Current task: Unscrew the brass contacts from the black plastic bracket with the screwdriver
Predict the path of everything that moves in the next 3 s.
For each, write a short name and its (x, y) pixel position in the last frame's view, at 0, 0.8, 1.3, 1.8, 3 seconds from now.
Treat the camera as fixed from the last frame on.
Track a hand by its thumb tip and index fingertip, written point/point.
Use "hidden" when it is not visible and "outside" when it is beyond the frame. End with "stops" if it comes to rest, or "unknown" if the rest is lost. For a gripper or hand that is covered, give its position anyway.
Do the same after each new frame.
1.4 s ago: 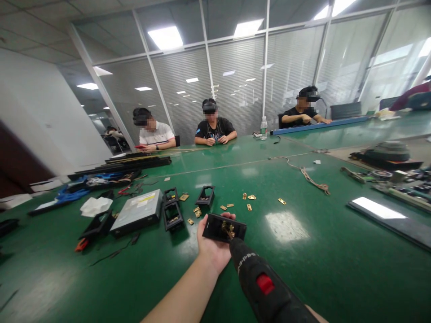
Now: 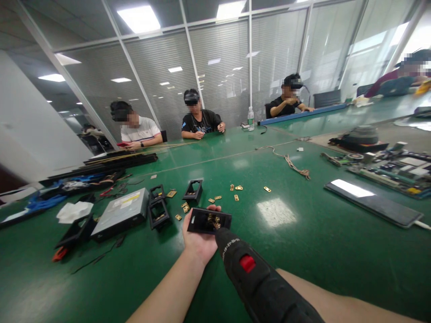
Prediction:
black cordless screwdriver with red switch: (260, 280) hidden hidden (269, 282) (269, 282)

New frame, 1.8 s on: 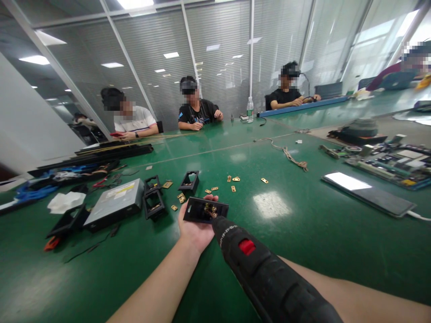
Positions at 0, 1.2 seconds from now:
right hand: (223, 253)/(212, 240) (213, 217)/(195, 211)

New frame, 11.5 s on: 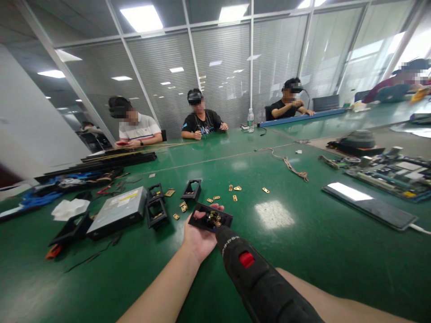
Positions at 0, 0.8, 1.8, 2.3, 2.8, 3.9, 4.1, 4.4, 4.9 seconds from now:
black cordless screwdriver with red switch: (259, 279) (258, 276) (265, 277) (262, 281) (260, 285) (247, 284) (249, 282) (254, 274) (260, 271)
right hand: (225, 262)/(219, 259) (201, 236)/(201, 232) (205, 245)/(200, 236) unknown

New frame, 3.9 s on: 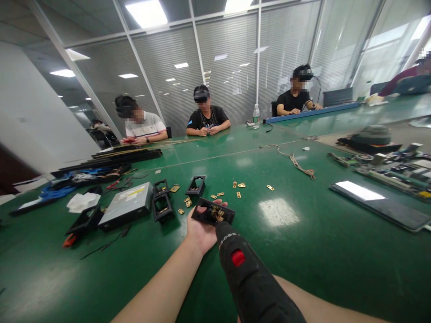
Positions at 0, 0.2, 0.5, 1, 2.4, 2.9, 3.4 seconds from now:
black cordless screwdriver with red switch: (249, 278) (252, 277) (257, 269) (263, 267) (267, 273) (265, 272) (263, 271)
right hand: (246, 319)/(228, 291) (228, 268)/(215, 254) (224, 262)/(212, 243) (224, 243)/(214, 235) (220, 229)/(215, 218) unknown

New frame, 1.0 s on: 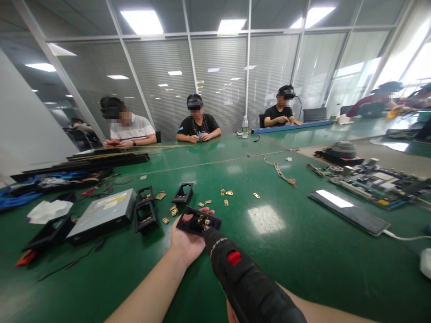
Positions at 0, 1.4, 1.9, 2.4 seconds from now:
right hand: (209, 254)/(200, 246) (206, 239)/(201, 228) unknown

